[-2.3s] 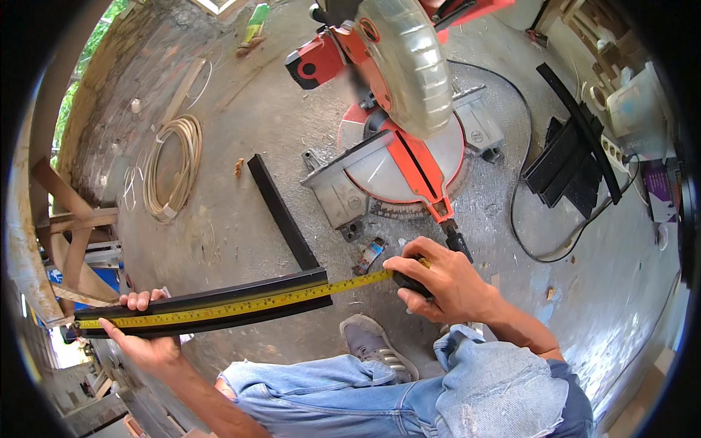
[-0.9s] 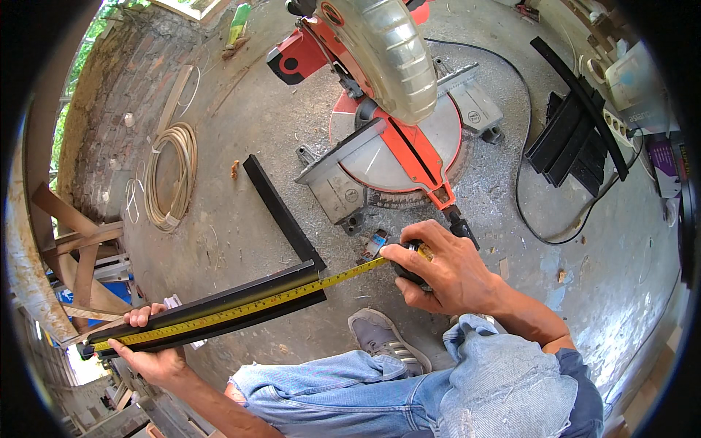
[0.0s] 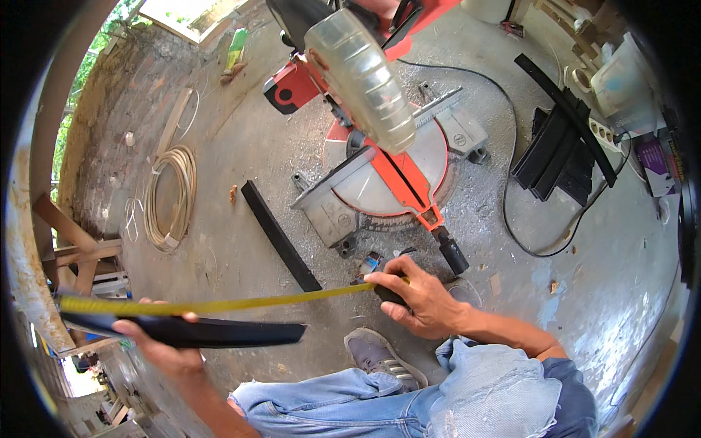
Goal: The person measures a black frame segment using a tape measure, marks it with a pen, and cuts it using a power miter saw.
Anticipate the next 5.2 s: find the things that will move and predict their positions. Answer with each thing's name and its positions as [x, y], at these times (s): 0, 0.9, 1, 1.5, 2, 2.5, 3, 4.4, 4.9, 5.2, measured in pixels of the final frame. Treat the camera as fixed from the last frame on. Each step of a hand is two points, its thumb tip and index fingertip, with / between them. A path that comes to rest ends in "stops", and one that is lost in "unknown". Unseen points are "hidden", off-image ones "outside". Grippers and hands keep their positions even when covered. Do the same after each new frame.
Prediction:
black frame segment: [181, 332] [306, 232] [308, 233] [312, 219] stops
black and yellow tape measure: [392, 288] [386, 300] [388, 300] [394, 303] stops
red and black miter saw head: [345, 55] [345, 55] [345, 55] [345, 55] [345, 55] [341, 57] [379, 112] [399, 119] stops
left hand: [118, 327]/[147, 301] [345, 232]/[315, 196] [343, 232]/[320, 198] [334, 211]/[346, 187] [341, 208]/[345, 183] [360, 196]/[350, 185] [362, 197]/[353, 185] [374, 190]/[365, 182] stops
right hand: [388, 308]/[371, 276] [377, 309]/[371, 295] [370, 295]/[364, 278] [366, 220]/[358, 190] [368, 218]/[362, 193] outside [481, 108]/[500, 53] [500, 112]/[489, 97] [528, 93]/[490, 115] [526, 73]/[486, 103]

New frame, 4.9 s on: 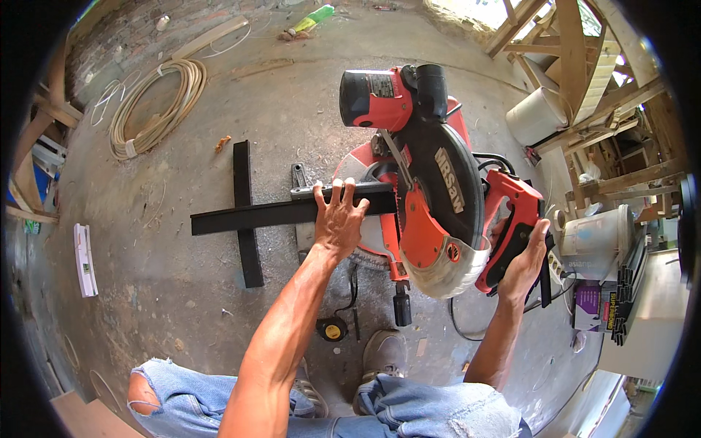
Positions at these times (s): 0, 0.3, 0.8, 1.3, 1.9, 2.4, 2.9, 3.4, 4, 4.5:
red and black miter saw head: [438, 184] [440, 184] [438, 166] [434, 166] [433, 166] [432, 167] [432, 169] stops
right hand: [547, 223]/[508, 221] [552, 210]/[510, 211] [555, 179]/[517, 186] [553, 178]/[514, 194] [548, 179]/[508, 199] [548, 181]/[507, 199] [549, 186]/[506, 203] stops

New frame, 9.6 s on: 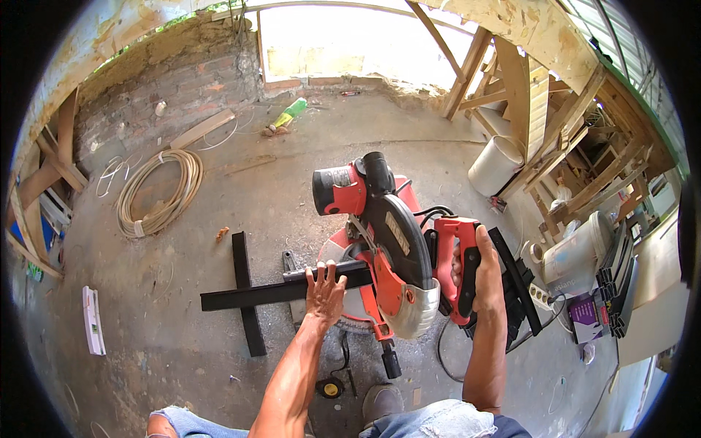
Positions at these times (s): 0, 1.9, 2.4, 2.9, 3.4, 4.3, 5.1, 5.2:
black frame segment: [286, 291] [289, 287] [283, 281] [135, 268] [120, 305] [226, 313] [212, 293] [212, 293]
black and yellow tape measure: [331, 388] [331, 388] [331, 388] [318, 386] [323, 380] [277, 333] [348, 383] [336, 380]
red and black miter saw head: [392, 239] [395, 187] stops
left hand: [342, 293]/[340, 280] [300, 302]/[305, 270] [268, 306]/[267, 262] [166, 286]/[156, 269] [124, 284]/[112, 261] [251, 317]/[244, 304] [169, 258]/[218, 274] [172, 257]/[221, 271]
right hand: [487, 228]/[455, 255] [461, 145]/[441, 152] [348, 380]/[344, 362] [324, 396]/[320, 382] [318, 396]/[322, 368] [263, 358]/[274, 308] [343, 391]/[339, 369] [333, 388]/[327, 366]

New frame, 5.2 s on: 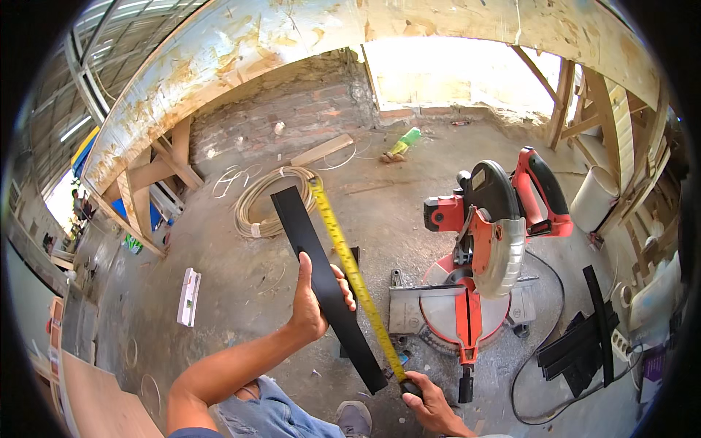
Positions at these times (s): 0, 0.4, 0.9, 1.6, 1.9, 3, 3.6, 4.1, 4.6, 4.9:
black frame segment: [325, 287] [329, 286] [326, 284] [280, 285] stops
black and yellow tape measure: [412, 389] [402, 382] [404, 381] [443, 361] stops
left hand: [296, 252]/[338, 271] [298, 248]/[341, 268] [289, 236]/[325, 255] [212, 218]/[236, 222] [212, 216]/[234, 222] [211, 216]/[233, 223] [214, 216]/[235, 224] [214, 216]/[236, 223] [214, 215]/[236, 223] [219, 216]/[249, 222]
right hand: [407, 395]/[409, 375] [395, 389]/[396, 367] [394, 389]/[399, 364] [429, 376]/[438, 343] unknown

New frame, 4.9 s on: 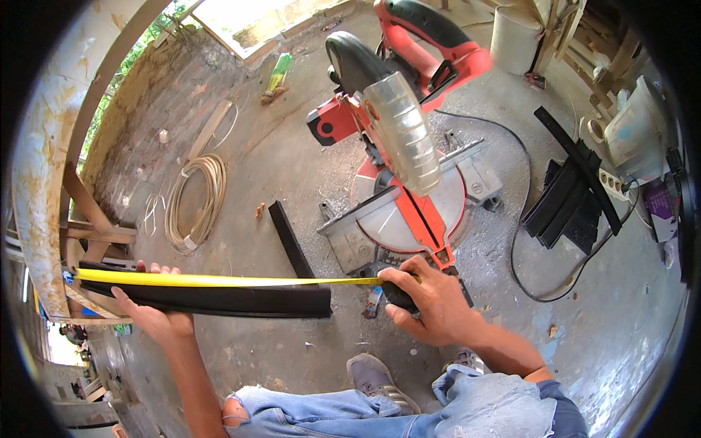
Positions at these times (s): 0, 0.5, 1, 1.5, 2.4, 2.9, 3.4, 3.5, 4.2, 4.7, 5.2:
black frame segment: [204, 298] [270, 279] [336, 253] [334, 247] stops
black and yellow tape measure: [401, 290] [416, 335] [401, 333] [407, 334] stops
red and black miter saw head: [387, 105] [387, 105] [387, 105] [387, 105] [415, 169] [428, 179] [412, 163] [408, 162] [414, 173] [412, 167] [420, 177]
left hand: [116, 283]/[141, 268] [276, 272]/[271, 264] [372, 254]/[366, 219] [365, 241]/[375, 215] [375, 237]/[380, 214] [387, 230]/[385, 211] [390, 229]/[386, 211] [391, 230]/[386, 211] [390, 229]/[385, 212] [384, 224]/[385, 212] [388, 229]/[386, 213]
right hand: [393, 311]/[383, 275] [411, 349]/[406, 321] [404, 344]/[400, 320] [493, 95]/[508, 61] [501, 190]/[526, 143] [509, 207]/[538, 175] [503, 157]/[507, 129] [504, 139]/[501, 126] [501, 159]/[505, 148] [498, 146]/[495, 125] [503, 174]/[500, 143]

